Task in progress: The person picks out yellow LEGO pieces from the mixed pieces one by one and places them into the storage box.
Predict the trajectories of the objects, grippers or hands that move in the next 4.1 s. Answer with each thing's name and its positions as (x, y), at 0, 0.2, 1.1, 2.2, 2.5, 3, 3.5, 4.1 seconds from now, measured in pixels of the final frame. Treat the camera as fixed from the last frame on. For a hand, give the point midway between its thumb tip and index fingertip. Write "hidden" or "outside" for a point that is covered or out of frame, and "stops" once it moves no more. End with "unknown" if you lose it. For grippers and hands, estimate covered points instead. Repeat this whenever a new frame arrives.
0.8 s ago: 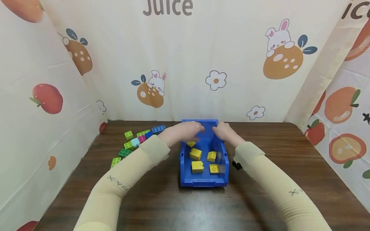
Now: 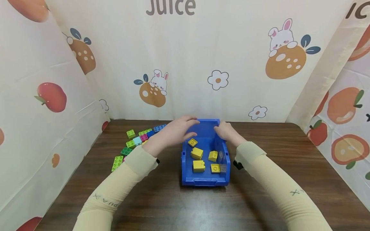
yellow square LEGO brick: hidden hidden hidden (152, 146) (153, 147) (153, 146) (154, 144) (160, 137)
left hand: (198, 130) (189, 128) (161, 138) (153, 148) (153, 148) (153, 148) (154, 145) (160, 139)

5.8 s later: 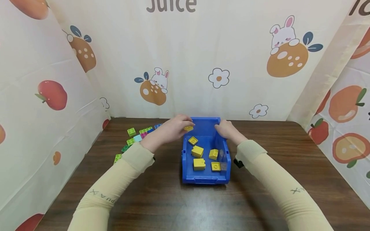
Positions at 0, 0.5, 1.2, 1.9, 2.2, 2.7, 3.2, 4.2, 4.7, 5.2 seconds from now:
yellow square LEGO brick: (188, 128) (194, 129) (198, 129) (202, 133) (204, 133) (204, 135) (203, 139) (203, 142) stops
left hand: (191, 131) (197, 131) (201, 132) (205, 135) (206, 136) (207, 137) (206, 140) (205, 144) (205, 144) (207, 140)

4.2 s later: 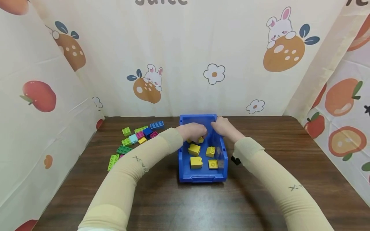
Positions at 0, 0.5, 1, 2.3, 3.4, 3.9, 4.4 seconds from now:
left hand: (202, 142) (202, 142) (203, 138) (188, 130) (157, 141) (146, 144) (144, 144)

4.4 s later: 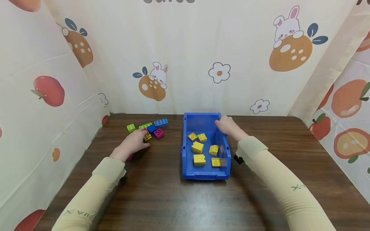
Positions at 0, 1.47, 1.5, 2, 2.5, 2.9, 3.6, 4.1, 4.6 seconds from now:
small yellow LEGO brick: (147, 137) (149, 136) (149, 136) (151, 136) (155, 140) (163, 139) (171, 132) (177, 126) (182, 128)
left hand: (148, 141) (148, 137) (148, 137) (149, 138) (154, 143) (161, 142) (171, 134) (177, 127) (183, 129)

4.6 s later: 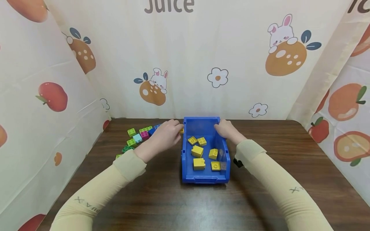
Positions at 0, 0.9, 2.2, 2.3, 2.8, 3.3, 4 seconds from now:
small yellow LEGO brick: (182, 131) (195, 131) (204, 135) (205, 135) (208, 136) (210, 140) (211, 144)
left hand: (183, 132) (197, 133) (206, 137) (207, 137) (210, 137) (212, 141) (214, 145)

